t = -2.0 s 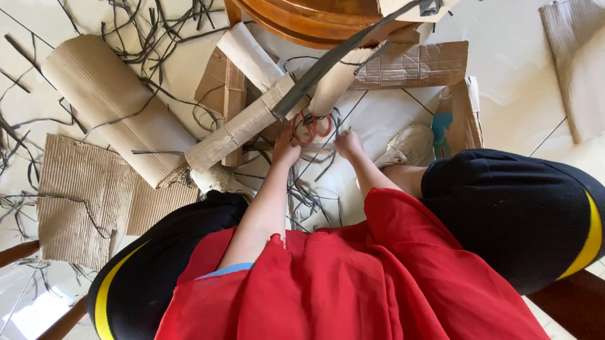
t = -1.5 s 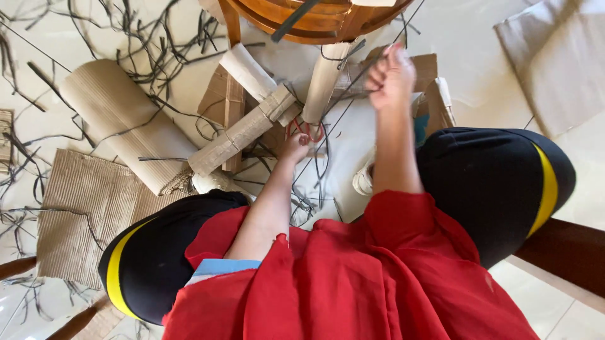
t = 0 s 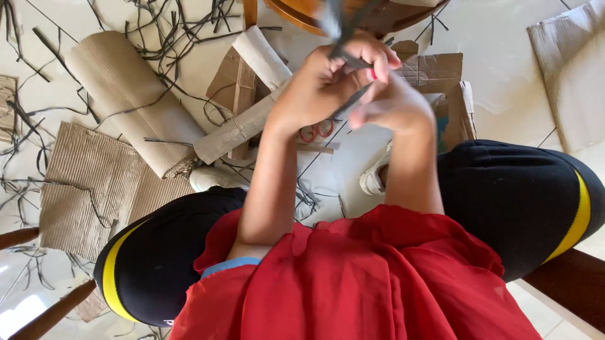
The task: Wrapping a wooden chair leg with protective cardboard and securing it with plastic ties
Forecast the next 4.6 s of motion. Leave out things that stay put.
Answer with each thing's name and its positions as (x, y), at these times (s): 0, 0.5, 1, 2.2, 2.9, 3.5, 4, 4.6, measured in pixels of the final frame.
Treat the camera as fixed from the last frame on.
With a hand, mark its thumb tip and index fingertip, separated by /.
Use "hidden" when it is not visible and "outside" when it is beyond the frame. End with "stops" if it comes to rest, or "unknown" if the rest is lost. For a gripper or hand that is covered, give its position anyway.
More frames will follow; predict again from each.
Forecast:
dark grey plastic tie: (354, 64) (299, 58) (353, 95) (332, 70) (360, 124) (348, 48) (371, 61) (377, 84)
left hand: (367, 79)/(380, 70) (216, 44)/(215, 38) (368, 123)/(368, 113) (312, 21)/outside (374, 151)/(370, 147) (329, 44)/(332, 34) (347, 58)/(355, 40) (372, 103)/(401, 39)
right hand: (355, 121)/(320, 67) (395, 55)/(390, 63) (357, 65)/(360, 68) (348, 79)/(350, 90) (346, 102)/(349, 82) (361, 91)/(352, 82) (392, 51)/(392, 53) (382, 82)/(391, 85)

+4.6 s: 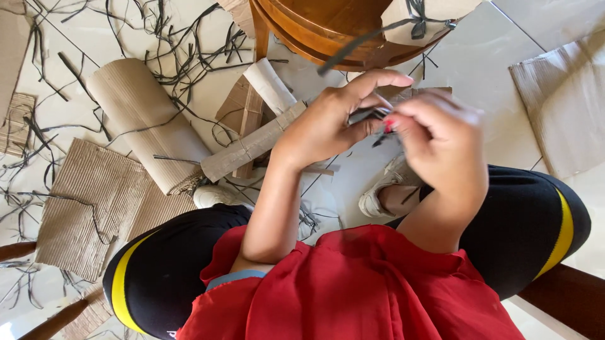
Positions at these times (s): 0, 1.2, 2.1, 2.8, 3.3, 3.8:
dark grey plastic tie: (380, 116) (376, 71) (382, 159) (380, 108) (393, 121) (367, 131)
left hand: (375, 133)/(403, 80) (361, 80)/(349, 66) (366, 144)/(363, 141) (364, 115)/(353, 108) (371, 129)/(360, 127) (356, 138)/(347, 134)
right hand: (385, 115)/(393, 118) (360, 111)/(372, 134) (380, 115)/(381, 129) (363, 110)/(361, 127) (369, 119)/(370, 132) (365, 106)/(365, 123)

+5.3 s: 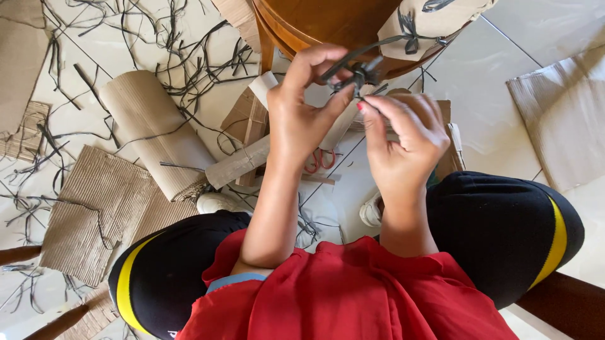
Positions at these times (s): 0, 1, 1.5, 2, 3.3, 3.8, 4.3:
dark grey plastic tie: (360, 74) (363, 97) (361, 109) (366, 97) hidden hidden hidden
left hand: (354, 91)/(336, 50) (354, 110)/(321, 29) (349, 125)/(323, 26) (362, 117)/(356, 56) unknown
right hand: (359, 107)/(366, 99) (367, 105)/(374, 95) (358, 119)/(368, 101) (368, 119)/(378, 111) (474, 19)/(469, 3) (444, 59)/(449, 53) (337, 166)/(333, 164)

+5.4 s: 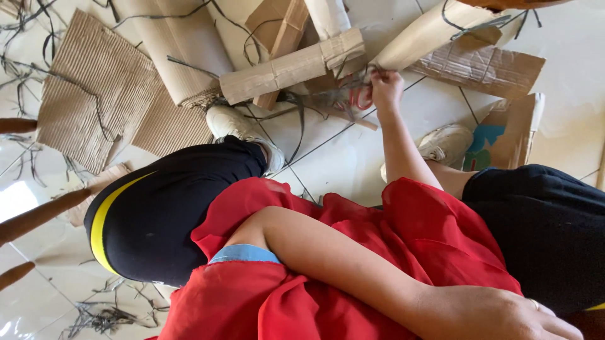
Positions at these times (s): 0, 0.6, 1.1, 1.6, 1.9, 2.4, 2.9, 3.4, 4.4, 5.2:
dark grey plastic tie with knot: hidden (309, 115) (309, 109) (339, 77) (381, 45) (492, 65) (318, 100) (461, 37) outside (490, 20)
right hand: (374, 73)/(374, 75) (341, 113)/(318, 106) (320, 85)/(313, 80) (338, 56)/(343, 60) (377, 26)/(383, 49) (604, 21)/(598, 24) (343, 106)/(349, 63) (455, 24)/(446, 16) outside outside

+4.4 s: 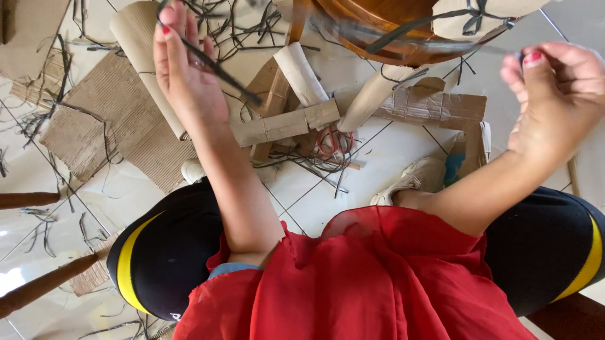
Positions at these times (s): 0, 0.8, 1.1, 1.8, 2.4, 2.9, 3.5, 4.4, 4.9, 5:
dark grey plastic tie with knot: (378, 40) (410, 63) (344, 39) (323, 23) (314, 20) (330, 35) (308, 28) (343, 52) (329, 60) (329, 61)
left hand: (180, 34)/(181, 22) (302, 71)/(312, 76) (282, 45)/(283, 39) (273, 39)/(255, 39) (266, 27)/(269, 13) (340, 90)/(355, 67) (322, 53)/(331, 40) (333, 48)/(333, 30) (338, 63)/(335, 46) (335, 66)/(332, 48)
right hand: (527, 54)/(542, 44) outside (413, 94)/(411, 73) (404, 94)/(397, 67) (406, 60)/(433, 29) (376, 61)/(377, 52) (373, 76)/(372, 82) (410, 68)/(404, 69) (384, 92)/(378, 96) (368, 104)/(364, 109)

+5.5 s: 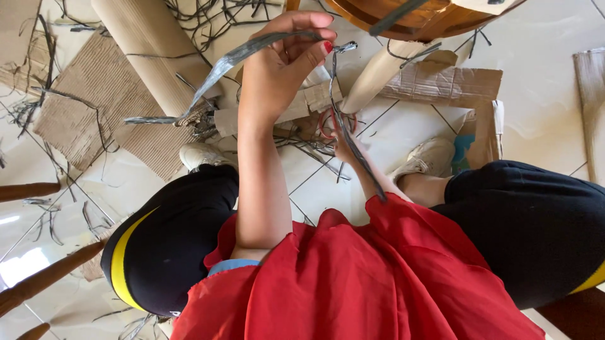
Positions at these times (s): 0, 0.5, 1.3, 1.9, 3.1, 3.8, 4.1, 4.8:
dark grey plastic tie with knot: (317, 40) (313, 44) (316, 42) (308, 40) (207, 43) (204, 56) (231, 59) (249, 62)
red-handled scissors: (337, 121) (337, 121) (341, 117) (323, 123) (291, 116) (194, 187) (189, 189) (230, 154)
left hand: (329, 48)/(325, 17) (328, 56)/(328, 26) (337, 56)/(338, 25) (329, 49)/(328, 29) (231, 25)/(226, 20) (231, 33)/(228, 30) (261, 39)/(256, 36) (284, 46)/(278, 42)
right hand: (338, 144)/(332, 133) (335, 144)/(332, 129) (335, 137)/(336, 121) (323, 145)/(325, 143) (370, 114)/(349, 56) (332, 121)/(307, 100) (327, 122)/(305, 88) (328, 109)/(312, 79)

